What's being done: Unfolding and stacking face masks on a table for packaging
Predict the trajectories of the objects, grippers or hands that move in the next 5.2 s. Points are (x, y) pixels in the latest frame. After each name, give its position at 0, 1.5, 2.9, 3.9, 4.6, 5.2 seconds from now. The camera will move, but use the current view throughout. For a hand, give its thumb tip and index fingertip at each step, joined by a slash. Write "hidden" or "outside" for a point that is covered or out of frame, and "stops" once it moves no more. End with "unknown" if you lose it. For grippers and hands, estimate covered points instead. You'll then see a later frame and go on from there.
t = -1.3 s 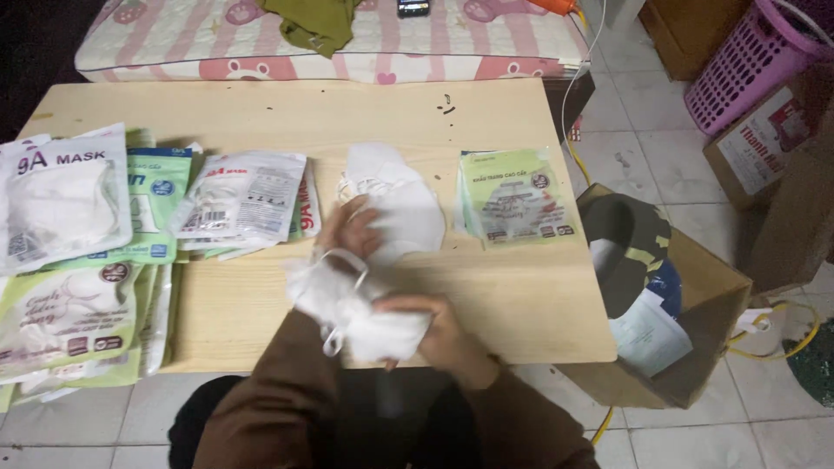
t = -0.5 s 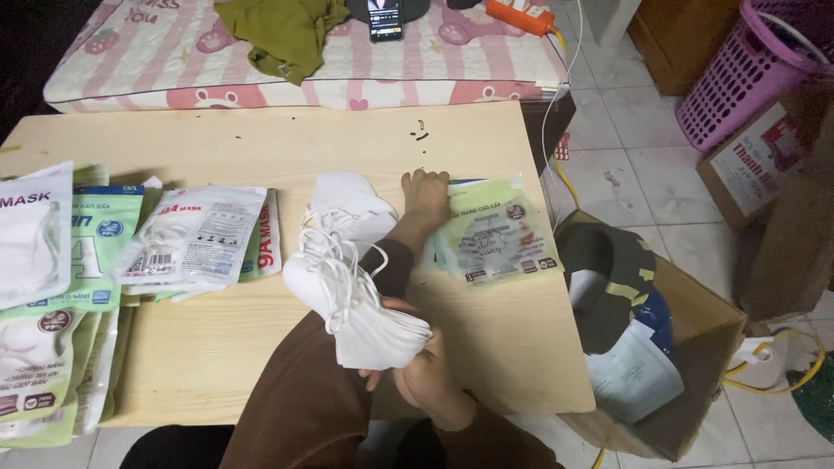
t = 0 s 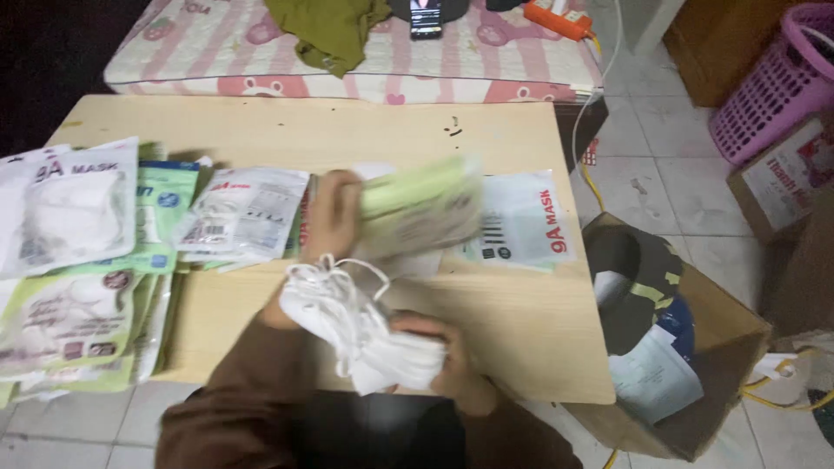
bundle of white face masks: (362, 328) (527, 248) (465, 283) (413, 314) (402, 331) hidden
green mask pouch: (414, 211) (382, 319) (322, 295) (319, 310) (360, 324) (386, 322)
left hand: (354, 188)/(357, 184) (426, 363)/(432, 314) (372, 312)/(369, 307) (363, 306)/(362, 288) (412, 334)/(411, 304) (438, 348)/(440, 325)
right hand: (391, 389)/(396, 326) (535, 270)/(536, 261) (486, 295)/(476, 278) (433, 320)/(428, 315) (408, 338)/(410, 335) (437, 317)/(430, 322)

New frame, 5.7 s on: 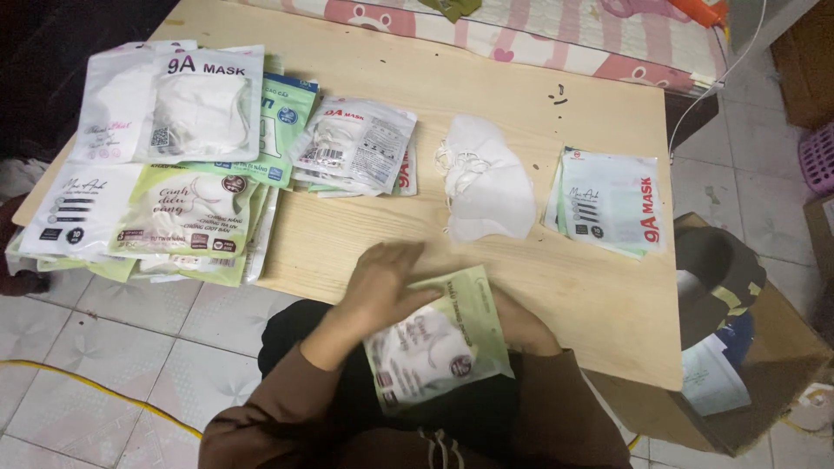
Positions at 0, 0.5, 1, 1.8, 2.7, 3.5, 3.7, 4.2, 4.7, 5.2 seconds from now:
green mask pouch: (435, 339) (432, 276) (438, 137) (389, 110) (299, 101) stops
stack of white face masks: hidden hidden hidden hidden (485, 193) (474, 195) (472, 193) (430, 245) (427, 253) (424, 247)
white face mask: hidden hidden hidden hidden hidden hidden hidden (481, 177) (476, 190) (508, 189)
left hand: (438, 297)/(426, 246) (411, 258)/(408, 247) (377, 236)/(365, 219) (424, 262)/(419, 238) (431, 205)/(430, 188) (422, 206)/(426, 196) (409, 188)/(412, 175) (421, 207)/(434, 205) (423, 213)/(433, 223) (415, 206)/(426, 213)
right hand: (467, 300)/(463, 293) (525, 265)/(503, 242) (459, 171)/(473, 157) (427, 118)/(440, 115) (492, 200)/(533, 175) (513, 190)/(517, 183) (513, 187)/(512, 180) (453, 216)/(451, 210) (487, 206)/(516, 187) (548, 186)/(553, 179)

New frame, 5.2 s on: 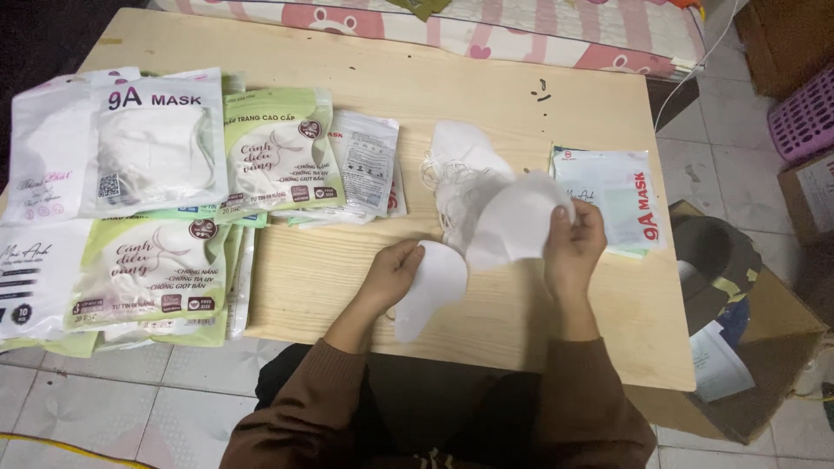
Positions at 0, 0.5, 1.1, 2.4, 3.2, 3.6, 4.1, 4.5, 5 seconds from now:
white face mask: (519, 221) (448, 281) (440, 281) hidden hidden hidden hidden hidden hidden
white face mask: hidden (486, 208) (486, 208) (496, 266) (443, 282) hidden hidden hidden hidden
white face mask: hidden hidden hidden hidden (482, 207) (484, 208) (490, 211) (510, 213) (455, 272)
right hand: (562, 215)/(566, 207) (468, 244)/(466, 238) (455, 247)/(453, 247) (512, 229)/(518, 221) (499, 220)/(515, 206) (497, 227)/(530, 199) (525, 213)/(532, 204) (557, 209)/(554, 202) (486, 236)/(478, 236)

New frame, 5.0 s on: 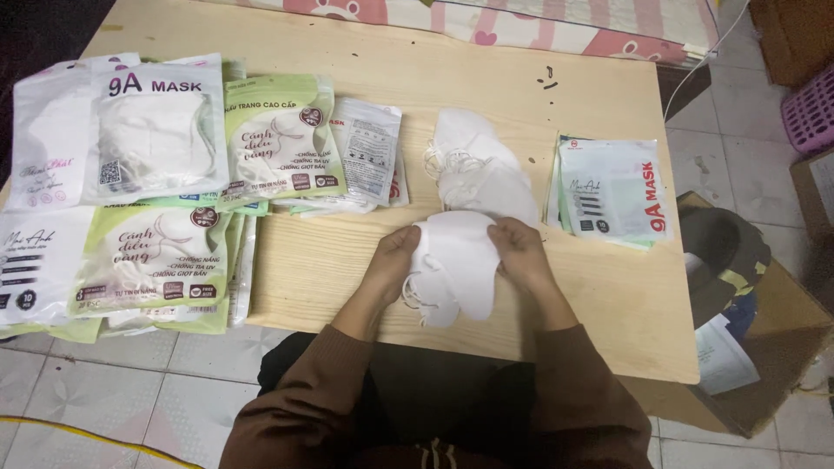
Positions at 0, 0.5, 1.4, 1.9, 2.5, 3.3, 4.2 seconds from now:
white face mask: (495, 190) (495, 190) (527, 201) (456, 269) (447, 272) hidden hidden
white face mask: hidden hidden hidden (489, 194) (489, 194) (519, 197) (449, 273)
left hand: (417, 229)/(432, 231) (419, 230)/(432, 228) (425, 234)/(437, 231) (416, 229)/(430, 227) (425, 232)/(436, 232) (428, 234)/(440, 234) (430, 240)/(435, 229)
right hand: (491, 227)/(483, 228) (472, 235)/(468, 234) (562, 196)/(565, 192) (473, 236)/(473, 230) (500, 203)/(514, 192) (562, 197)/(566, 191) (475, 231)/(477, 226)

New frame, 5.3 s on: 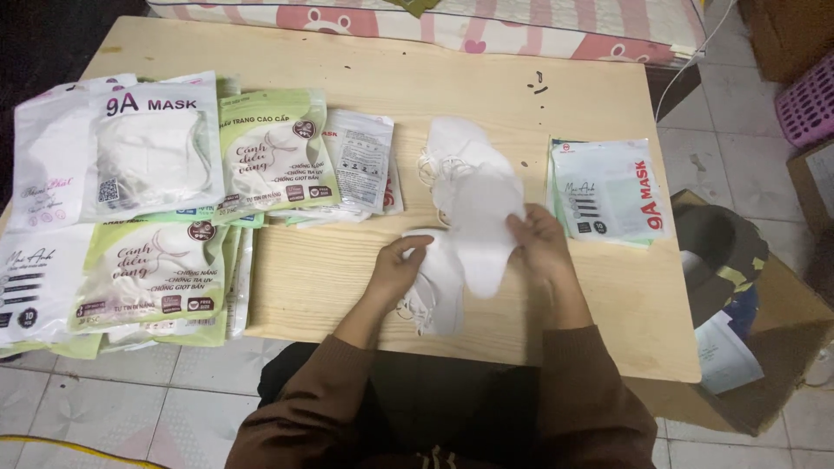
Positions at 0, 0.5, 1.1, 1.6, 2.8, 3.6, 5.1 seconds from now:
white face mask: (486, 228) (444, 277) (443, 280) hidden hidden hidden hidden
white face mask: hidden (480, 200) (480, 202) (502, 209) (441, 283) hidden hidden
white face mask: hidden hidden hidden hidden (479, 204) (465, 265) (443, 290)
right hand: (508, 213)/(509, 210) (462, 248)/(462, 245) (500, 218)/(531, 200) (536, 203)/(535, 203) (496, 223)/(528, 204) (503, 222)/(499, 219) (496, 226)/(535, 199)

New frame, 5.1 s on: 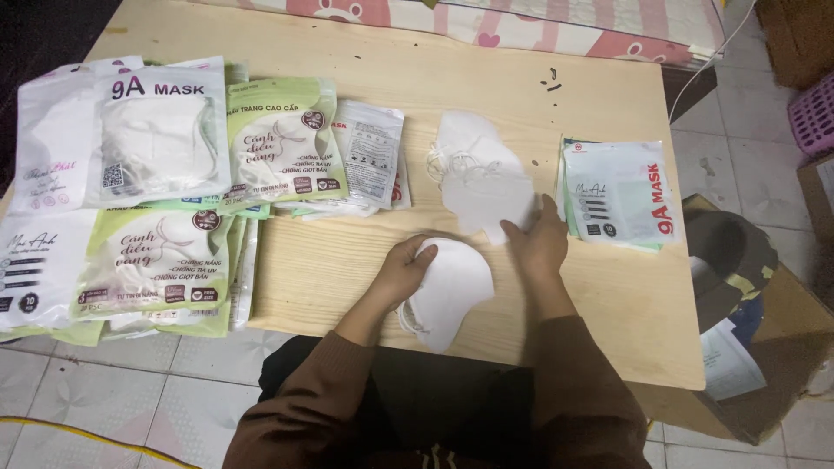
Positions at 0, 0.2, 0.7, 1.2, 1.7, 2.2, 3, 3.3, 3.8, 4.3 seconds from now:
white face mask: (489, 202) (488, 203) (509, 204) (452, 286) (448, 286) (448, 286) hidden hidden hidden hidden
white face mask: hidden hidden hidden (490, 198) (490, 198) (487, 199) (459, 281) (456, 282) (450, 280) (448, 282)
right hand: (506, 226)/(546, 199) (505, 226)/(539, 201) (539, 213)/(559, 183) (475, 260)/(459, 241) (482, 236)/(480, 217) (510, 225)/(518, 208) (481, 252)/(477, 225) (473, 249)/(477, 228) (465, 251)/(472, 239) (506, 216)/(538, 198)

